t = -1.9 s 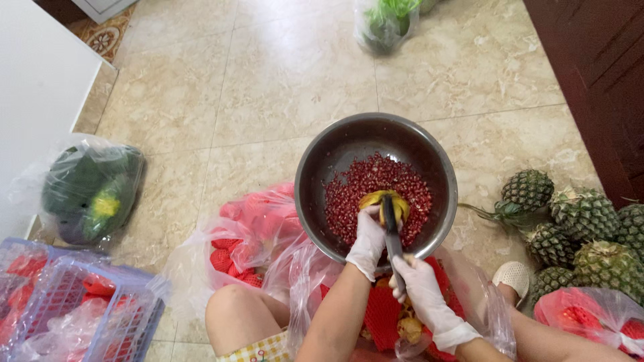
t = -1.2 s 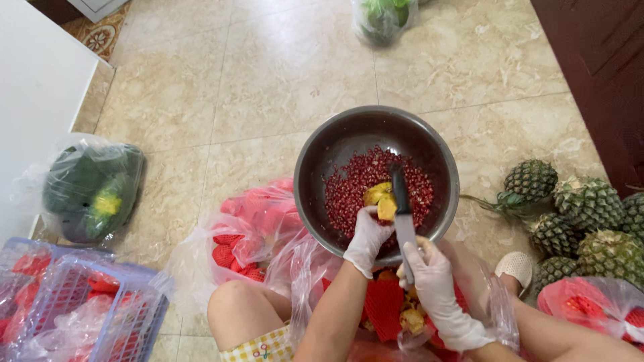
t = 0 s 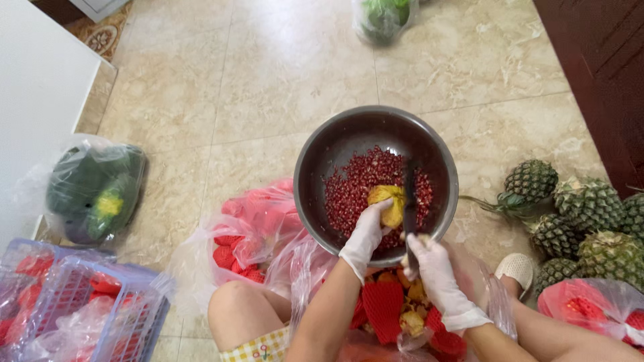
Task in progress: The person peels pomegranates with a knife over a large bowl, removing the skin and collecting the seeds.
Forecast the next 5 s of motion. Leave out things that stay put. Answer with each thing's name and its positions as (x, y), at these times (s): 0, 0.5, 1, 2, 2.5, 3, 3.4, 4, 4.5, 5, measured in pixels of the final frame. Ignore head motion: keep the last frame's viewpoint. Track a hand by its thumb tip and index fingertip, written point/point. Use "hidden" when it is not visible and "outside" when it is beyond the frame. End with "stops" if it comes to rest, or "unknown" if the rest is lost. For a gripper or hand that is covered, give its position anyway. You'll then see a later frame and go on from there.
black-handled knife: (410, 213) (439, 194) (396, 229) (401, 213) (400, 229) (402, 233) (415, 211) (427, 202) (423, 211) (401, 224)
left hand: (388, 202)/(391, 201) (380, 200)/(388, 197) (377, 197)/(387, 195) (375, 201)/(383, 197) (380, 205)/(388, 201) (379, 200)/(390, 200) (381, 206)/(387, 199) (383, 199)/(384, 198) (376, 199)/(383, 190) (377, 202)/(385, 203)
right hand: (420, 236)/(412, 236) (430, 234)/(421, 234) (409, 244)/(402, 250) (407, 251)/(402, 249) (406, 252)/(402, 255) (406, 247)/(400, 251) (414, 247)/(407, 247) (422, 237)/(414, 235) (428, 235)/(421, 238) (411, 243)/(405, 247)

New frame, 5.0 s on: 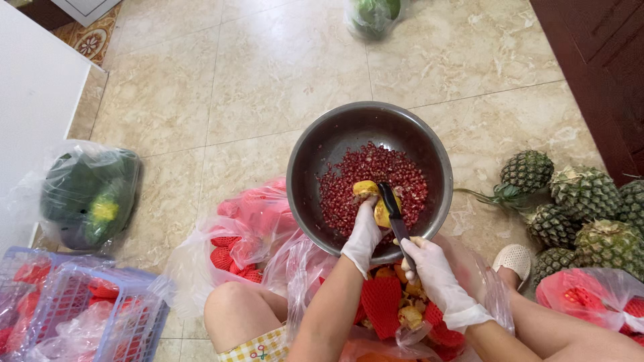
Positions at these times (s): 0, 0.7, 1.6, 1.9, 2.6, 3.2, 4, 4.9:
black-handled knife: (396, 221) (390, 218) (408, 202) (410, 206) (401, 215) (395, 225) (389, 220) (399, 212)
yellow pomegranate half: (377, 201) (369, 200) (375, 192) (377, 194) (379, 200) (382, 204) (358, 211) (367, 198)
left hand: (374, 198)/(382, 199) (367, 198)/(379, 190) (372, 200)/(384, 192) (374, 205)/(384, 194) (378, 194)/(383, 189) (364, 184)/(376, 185) (351, 207)/(349, 200) (432, 269)/(442, 264)
right hand: (407, 240)/(401, 244) (398, 245)/(393, 249) (404, 247)/(399, 248) (407, 246)/(400, 246) (418, 233)/(408, 231) (405, 240)/(395, 247) (397, 245)/(392, 243) (484, 254)/(484, 249)

